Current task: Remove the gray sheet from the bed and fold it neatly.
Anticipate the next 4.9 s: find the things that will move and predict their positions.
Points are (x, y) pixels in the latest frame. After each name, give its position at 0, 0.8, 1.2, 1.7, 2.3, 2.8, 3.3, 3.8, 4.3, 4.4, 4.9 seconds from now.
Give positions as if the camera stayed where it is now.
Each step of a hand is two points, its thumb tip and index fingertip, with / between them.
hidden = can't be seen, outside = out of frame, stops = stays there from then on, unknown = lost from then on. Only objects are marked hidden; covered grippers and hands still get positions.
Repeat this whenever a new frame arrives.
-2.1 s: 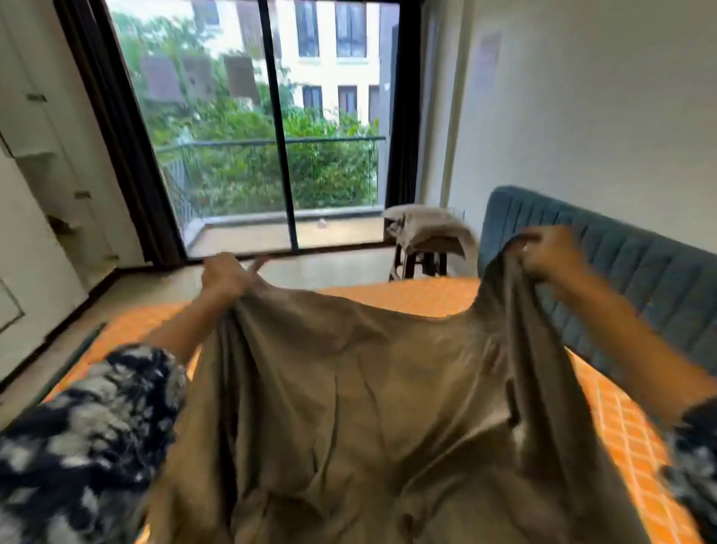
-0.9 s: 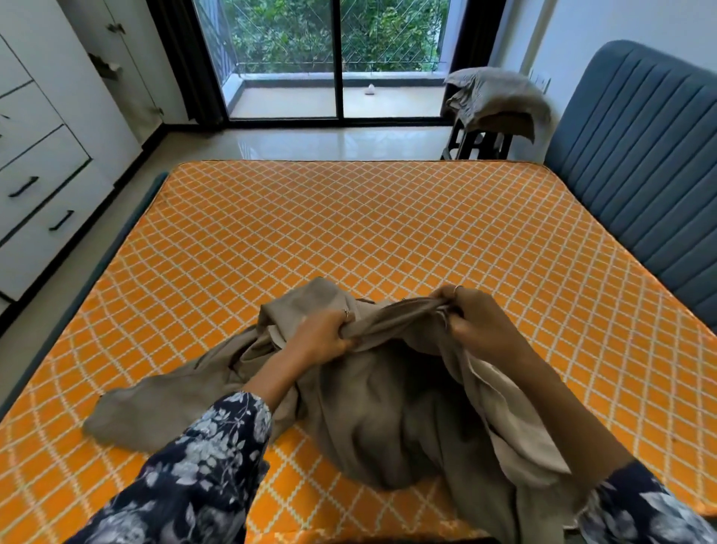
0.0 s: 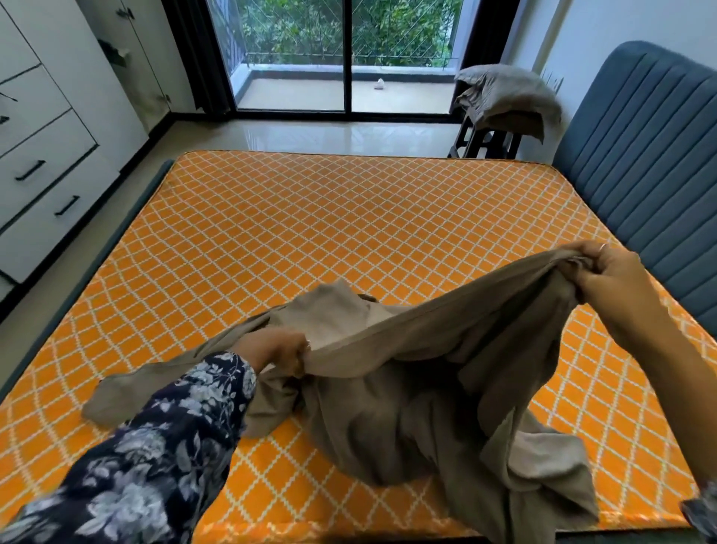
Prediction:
gray sheet: (403, 393) (421, 369) (418, 375) (418, 365) (389, 385) (385, 396) (397, 371) (387, 366) (399, 367) (407, 370) (410, 359)
left hand: (299, 375)/(296, 367) (410, 237)/(400, 242) (423, 252)/(414, 254) (328, 353)/(323, 349) (366, 297)/(359, 297) (386, 312)/(373, 308) (338, 312)/(324, 330) (383, 254)/(388, 254) (392, 280)/(382, 278) (380, 302)/(368, 294) (296, 325)/(310, 310)
right hand: (565, 270)/(549, 257) (440, 259)/(416, 246) (431, 273)/(419, 271) (511, 252)/(506, 243) (420, 301)/(403, 292) (389, 331)/(366, 329) (456, 273)/(443, 265) (405, 286)/(388, 275) (406, 288)/(387, 280) (417, 285)/(396, 271) (465, 273)/(451, 255)

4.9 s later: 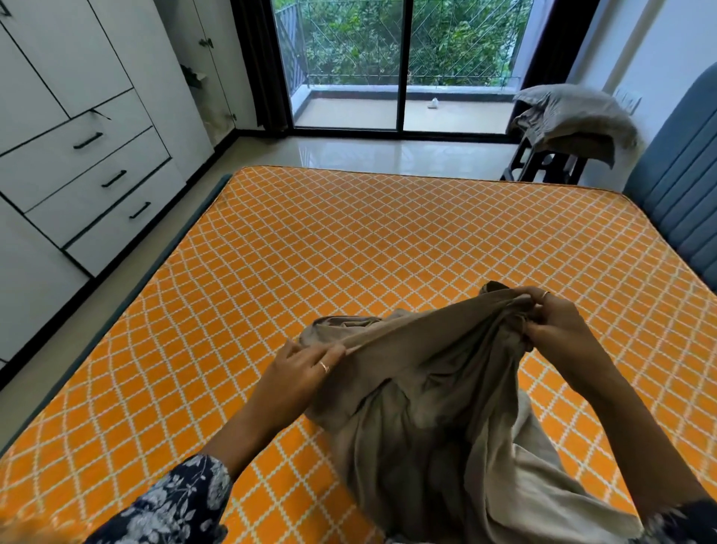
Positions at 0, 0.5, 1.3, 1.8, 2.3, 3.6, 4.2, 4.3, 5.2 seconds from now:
gray sheet: (443, 415) (441, 425) (454, 179) (462, 76) outside (427, 363) (462, 380) (471, 380) (463, 396)
left hand: (323, 360)/(339, 345) (338, 429)/(349, 402) outside outside unknown
right hand: (514, 322)/(499, 302) (508, 329)/(494, 311) outside outside outside (446, 389)/(445, 384) (435, 436)/(429, 408) (436, 450)/(435, 410) (462, 376)/(446, 362)

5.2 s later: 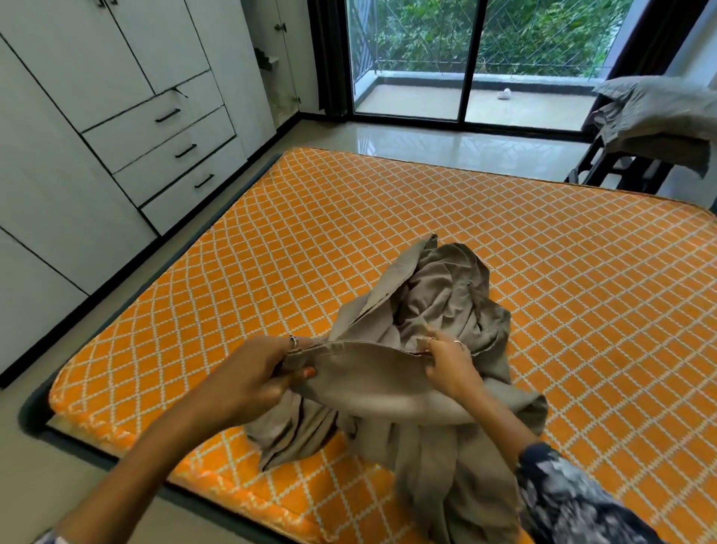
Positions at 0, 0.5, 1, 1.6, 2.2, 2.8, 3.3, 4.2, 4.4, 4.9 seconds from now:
gray sheet: (409, 376) (361, 358) (337, 354) (313, 256) (276, 115) (296, 84) (316, 244) (366, 254) (384, 207) (411, 142)
left hand: (315, 367)/(331, 367) (148, 339)/(202, 303) (97, 349)/(160, 307) (16, 83)/(73, 68) outside outside (361, 55)/(365, 82) outside outside outside
right hand: (430, 363)/(418, 348) (394, 291)/(381, 266) (349, 304)/(335, 294) (448, 67)/(450, 70) outside outside (384, 77)/(389, 78) (435, 292)/(484, 273) (494, 294)/(536, 284) (561, 206)/(590, 202)

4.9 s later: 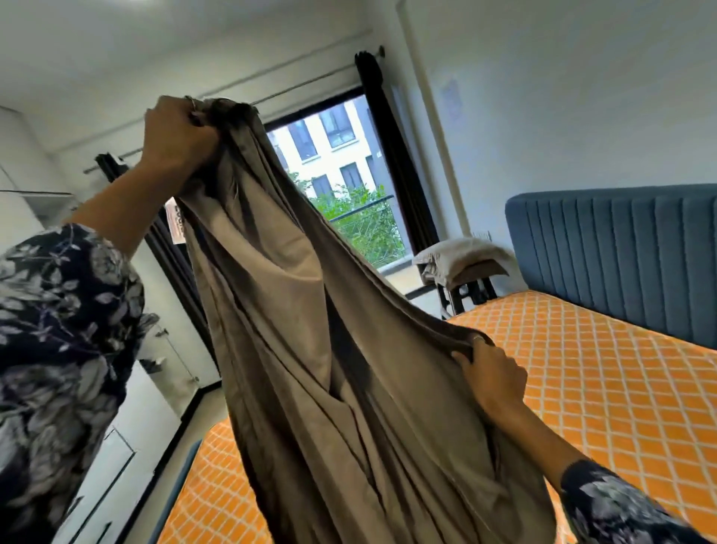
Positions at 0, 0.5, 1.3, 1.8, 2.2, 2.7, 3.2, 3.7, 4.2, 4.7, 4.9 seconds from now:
gray sheet: (347, 370) (336, 378) (326, 380) (343, 383) (352, 398) (289, 443) (275, 457) (345, 404) (382, 525) outside outside
left hand: (206, 129)/(205, 126) (205, 142)/(204, 136) (215, 145)/(212, 138) (172, 202)/(169, 203) (148, 229)/(149, 220) (194, 238)/(197, 232) (178, 250)/(179, 242) (172, 286)/(162, 293) (378, 414)/(368, 368) (357, 411)/(363, 415) (358, 407)/(362, 403)
right hand: (459, 349)/(471, 337) (397, 336)/(393, 320) (384, 407)/(398, 381) (448, 315)/(444, 315) (413, 314)/(426, 332) (360, 466)/(370, 482) (351, 485)/(359, 487) (457, 258)/(449, 260) (359, 381)/(362, 384) (397, 447)/(390, 423) (425, 504)/(436, 473)

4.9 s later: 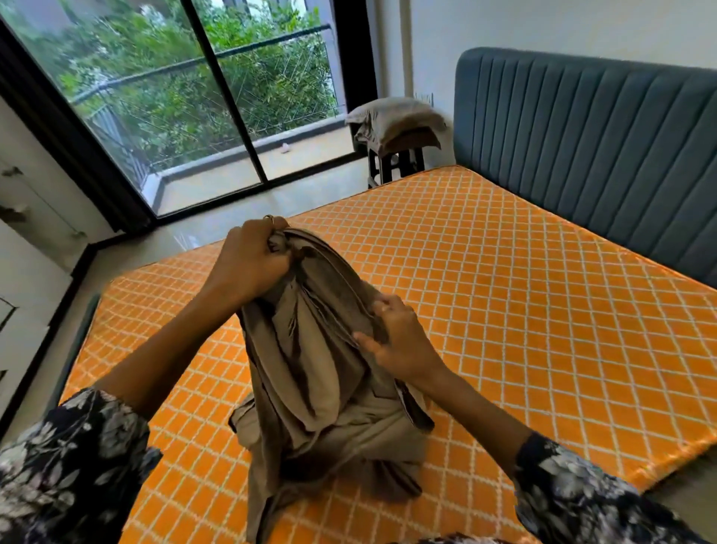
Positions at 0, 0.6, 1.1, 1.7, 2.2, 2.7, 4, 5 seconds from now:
gray sheet: (325, 381) (330, 354) (293, 201) outside outside outside (283, 340) (312, 341)
left hand: (288, 245)/(292, 242) (280, 218)/(281, 215) outside unknown
right hand: (350, 333)/(362, 310) (397, 414)/(404, 397) outside/(486, 3) unknown

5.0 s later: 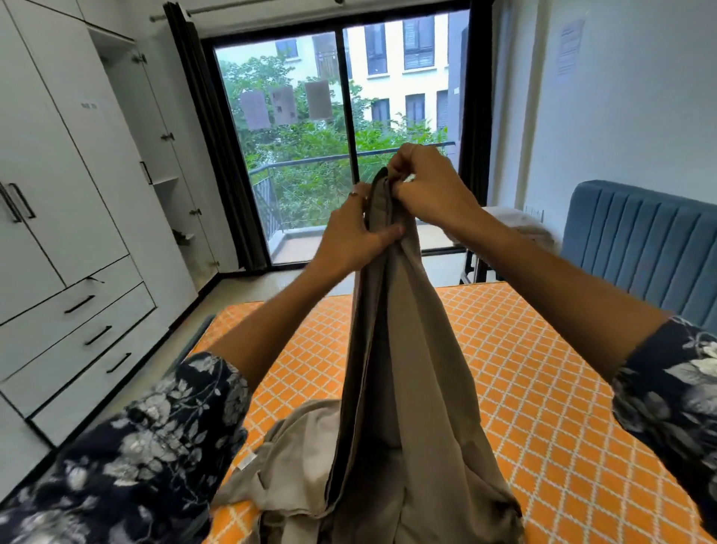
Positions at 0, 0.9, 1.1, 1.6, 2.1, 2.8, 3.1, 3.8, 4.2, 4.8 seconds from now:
gray sheet: (392, 409) (446, 404) (450, 399) (449, 425) (418, 453) (408, 449) (411, 443) (423, 442) (423, 405) (399, 466)
left hand: (405, 226)/(384, 199) (376, 389)/(380, 377) (356, 392)/(366, 388) (408, 293)/(416, 289) (399, 312)/(392, 305) (373, 441)/(367, 418) (372, 432)/(362, 409) (363, 451)/(369, 446) (291, 366)/(307, 352) (364, 320)/(381, 313)
right hand: (397, 186)/(386, 178) (515, 154)/(512, 140) (576, 137)/(575, 127) (467, 294)/(461, 283) (426, 307)/(419, 313) (424, 292)/(417, 297) (425, 290)/(420, 297) (458, 290)/(454, 298) (508, 260)/(492, 256) (446, 341)/(411, 339)

